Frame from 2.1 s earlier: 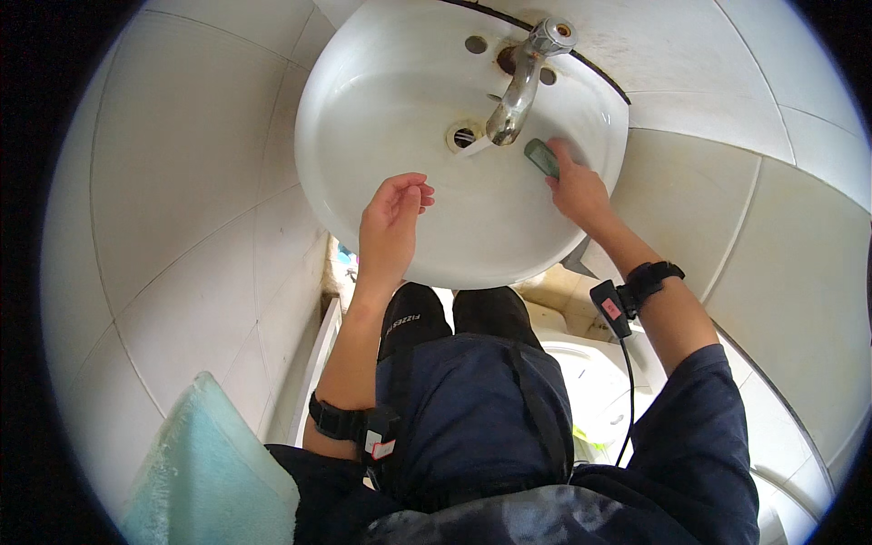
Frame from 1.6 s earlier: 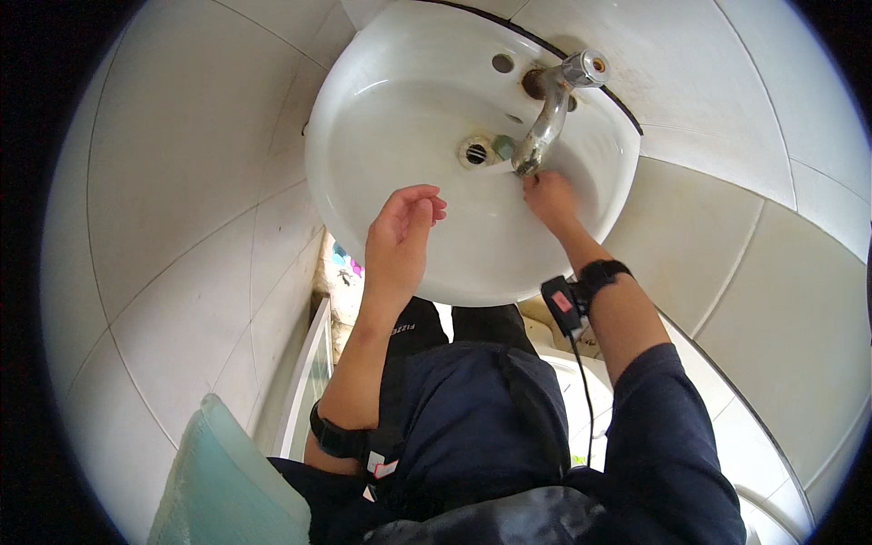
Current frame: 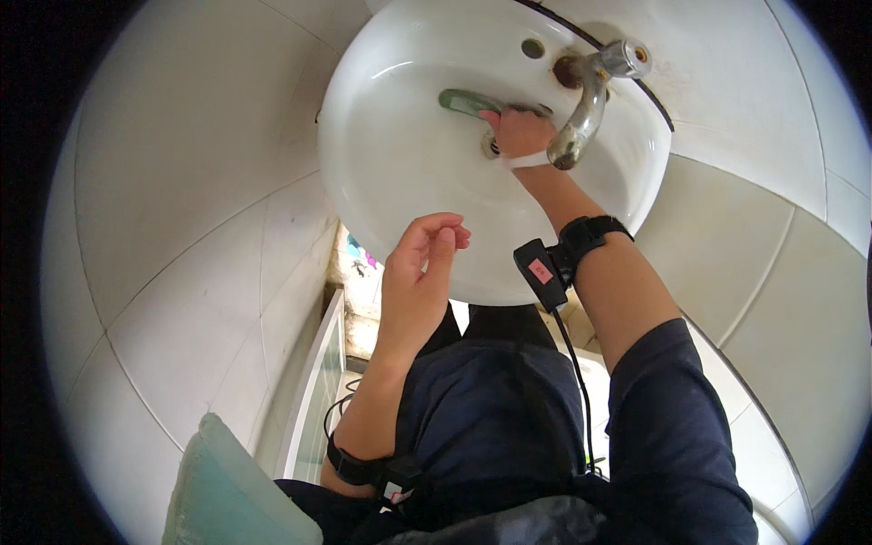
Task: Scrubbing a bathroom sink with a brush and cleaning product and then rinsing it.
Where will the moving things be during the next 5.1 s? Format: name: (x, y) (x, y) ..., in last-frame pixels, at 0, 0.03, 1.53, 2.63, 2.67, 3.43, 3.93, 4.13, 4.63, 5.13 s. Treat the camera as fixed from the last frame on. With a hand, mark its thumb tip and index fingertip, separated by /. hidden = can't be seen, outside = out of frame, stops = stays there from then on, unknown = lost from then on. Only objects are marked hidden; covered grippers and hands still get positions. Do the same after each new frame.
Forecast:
green scrub brush: (473, 104) (470, 101) (493, 106) (515, 150) (512, 154) (503, 135) (514, 152) (542, 158) (539, 153) (467, 180)
left hand: (445, 227)/(456, 220) (445, 227)/(455, 220) (436, 252)/(456, 251) (439, 242)/(457, 241) (437, 244)/(455, 243) unknown
right hand: (480, 116)/(509, 128) (479, 110)/(508, 122) (497, 118)/(512, 132) (525, 167)/(532, 188) (523, 171)/(529, 196) (515, 143)/(530, 156) (529, 165)/(539, 170) (558, 173)/(571, 186) (555, 164)/(570, 170) (473, 177)/(491, 189)

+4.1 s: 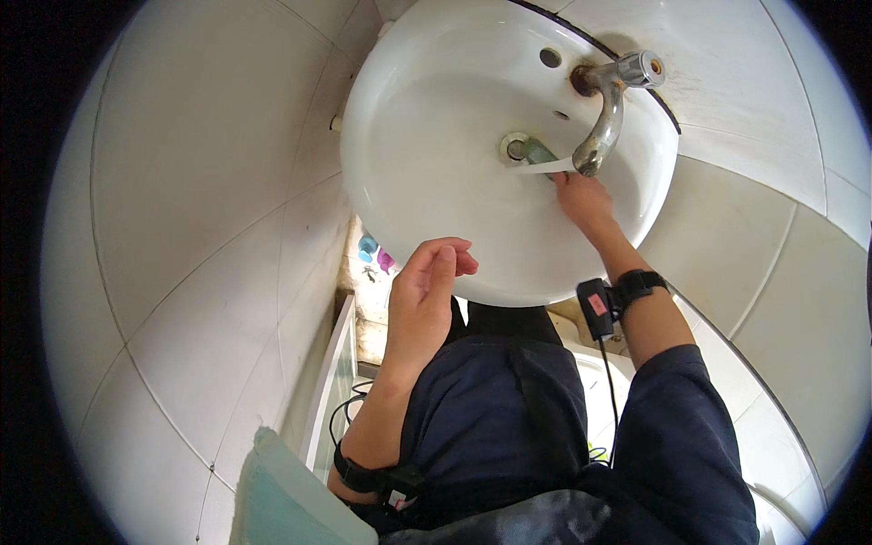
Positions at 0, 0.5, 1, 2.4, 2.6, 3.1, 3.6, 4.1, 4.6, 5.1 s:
green scrub brush: (542, 157) (540, 152) (467, 179) (476, 217) (485, 213) (496, 225) (498, 231) stops
chrome faucet knob: (643, 69) (643, 69) (643, 69) (372, 92) stops
metal flip drain stopper: (516, 150) (516, 150) (516, 150) (516, 150) (516, 150) (516, 150) (516, 150) (516, 150) (516, 150) (396, 167)
left hand: (449, 245)/(469, 244) (435, 247)/(456, 247) (389, 213)/(406, 213) (374, 96)/(368, 83) (341, 96)/(345, 99) (406, 191)/(398, 197) (399, 191)/(397, 192) (396, 192)/(395, 193) (382, 190)/(379, 189) (401, 192)/(403, 176)
right hand: (558, 172)/(572, 185) (556, 163)/(570, 169) (473, 175)/(491, 188) (483, 223)/(502, 239) (492, 220)/(509, 238) (503, 234)/(519, 252) (506, 239)/(520, 258) (502, 240)/(516, 258) (499, 240)/(514, 258) (505, 244)/(519, 263)

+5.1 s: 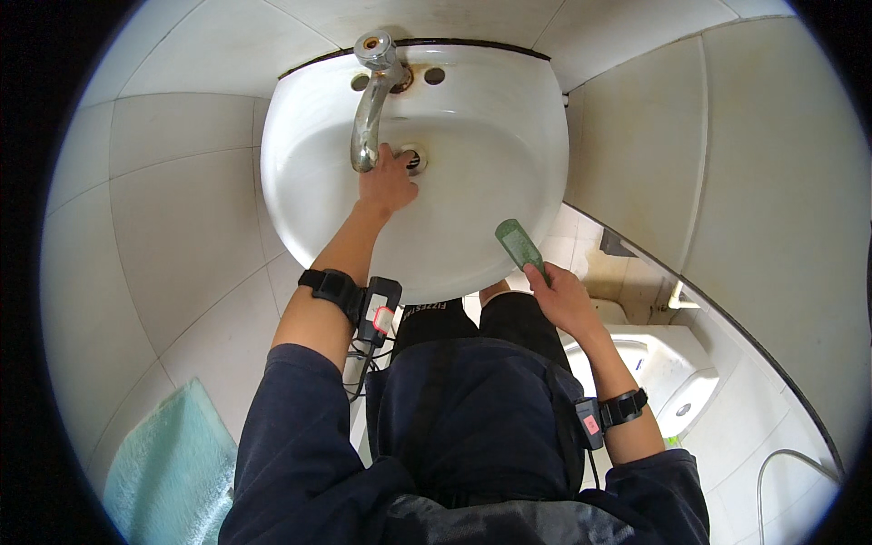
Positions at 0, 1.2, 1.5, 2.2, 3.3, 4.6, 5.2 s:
left hand: (402, 176)/(407, 156) (403, 169)/(398, 162) (402, 163)/(400, 162) (384, 152)/(380, 157) (405, 159)/(401, 159) (408, 162)/(402, 152) (398, 161)/(396, 160)

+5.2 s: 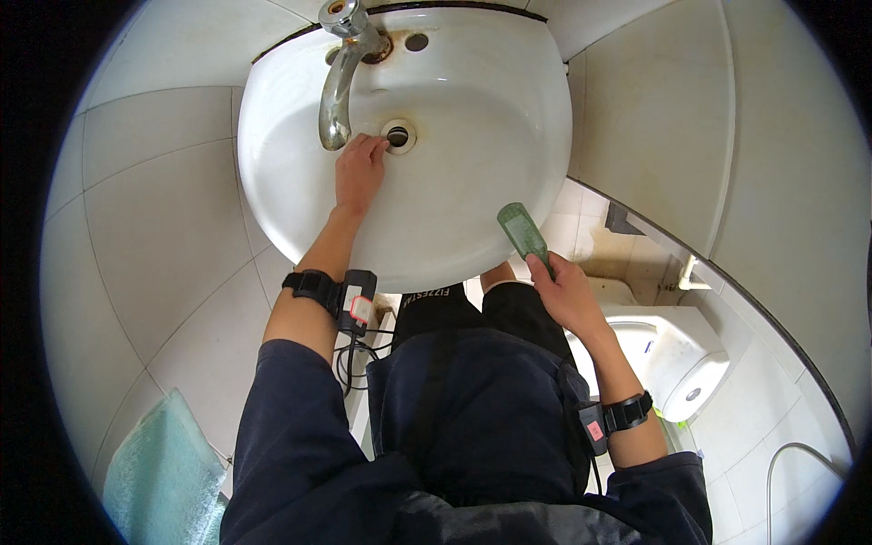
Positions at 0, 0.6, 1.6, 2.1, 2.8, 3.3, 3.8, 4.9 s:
chrome faucet knob: (341, 14) (341, 14) (336, 38) stops
left hand: (384, 139)/(382, 138) (369, 131)/(369, 143) (370, 42)/(326, 6) (371, 35)/(327, 15) (307, 147)/(322, 141) (369, 138)/(377, 132) (379, 140)/(364, 122) (351, 149)/(370, 133)

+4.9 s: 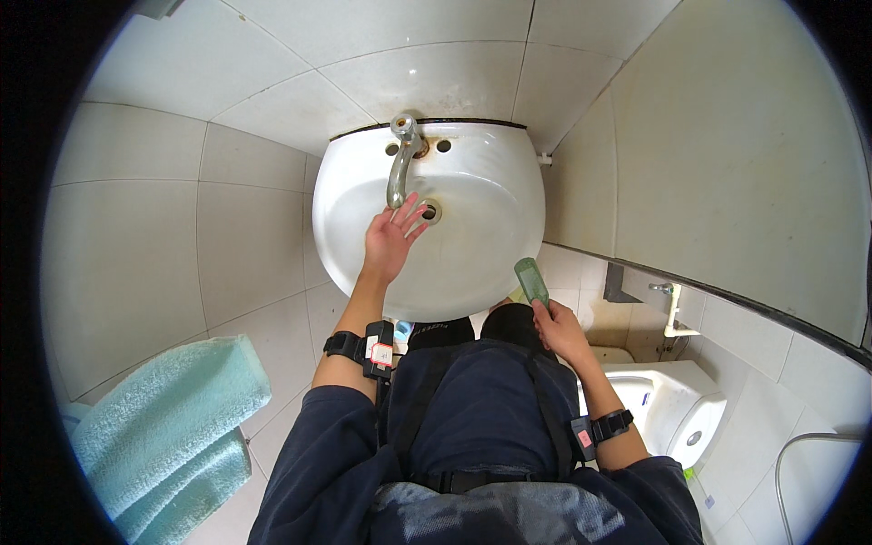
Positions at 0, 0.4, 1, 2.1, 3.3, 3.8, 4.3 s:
green scrub brush: (533, 282) (531, 282) (504, 269) (526, 283) (533, 283) stops
left hand: (390, 207)/(406, 197) (417, 227)/(427, 194) (417, 206)/(417, 209) (446, 246)/(450, 229) (439, 238)/(427, 220) (440, 232)/(434, 210) (437, 219)/(426, 199)
right hand: (535, 300)/(537, 319) (534, 299)/(536, 318) (511, 287)/(521, 302) (528, 300)/(532, 318) (533, 300)/(536, 319) (534, 300)/(535, 319) (539, 304)/(541, 324)

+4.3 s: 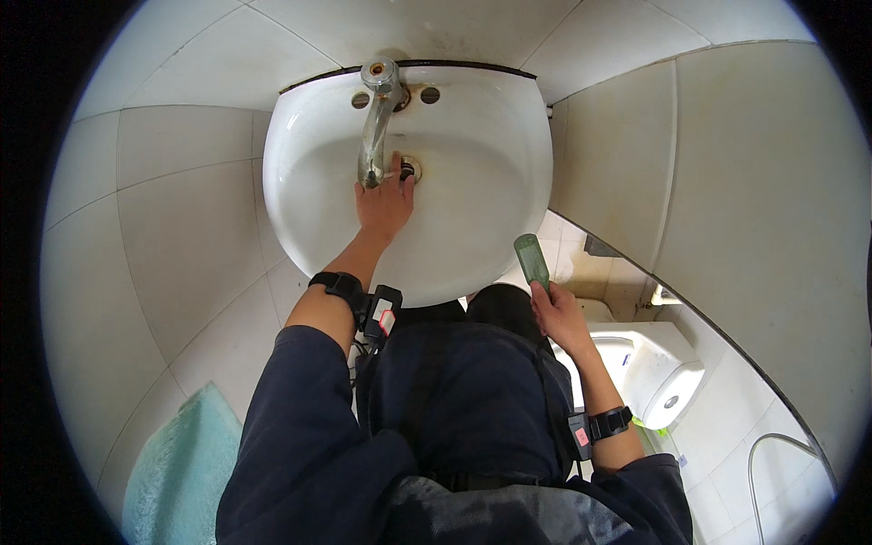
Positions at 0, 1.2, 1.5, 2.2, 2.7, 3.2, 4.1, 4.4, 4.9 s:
green scrub brush: (533, 262) (540, 270) (538, 271) (537, 276) (534, 275) (525, 272) (412, 159) (419, 155) (431, 146)
left hand: (413, 179)/(400, 156) (396, 153)/(381, 160) (383, 159)/(373, 160) (377, 165)/(382, 156) (385, 166)/(387, 155) (378, 168)/(376, 159) (362, 189)/(362, 187) (360, 214)/(362, 208) (369, 214)/(374, 207)
right hand: (533, 283)/(534, 302) (539, 290)/(539, 310) (538, 290)/(537, 310) (536, 295)/(535, 314) (534, 294)/(534, 314) (526, 291)/(527, 309) (442, 161)/(453, 159) (452, 159)/(454, 156) (454, 157)/(466, 164)

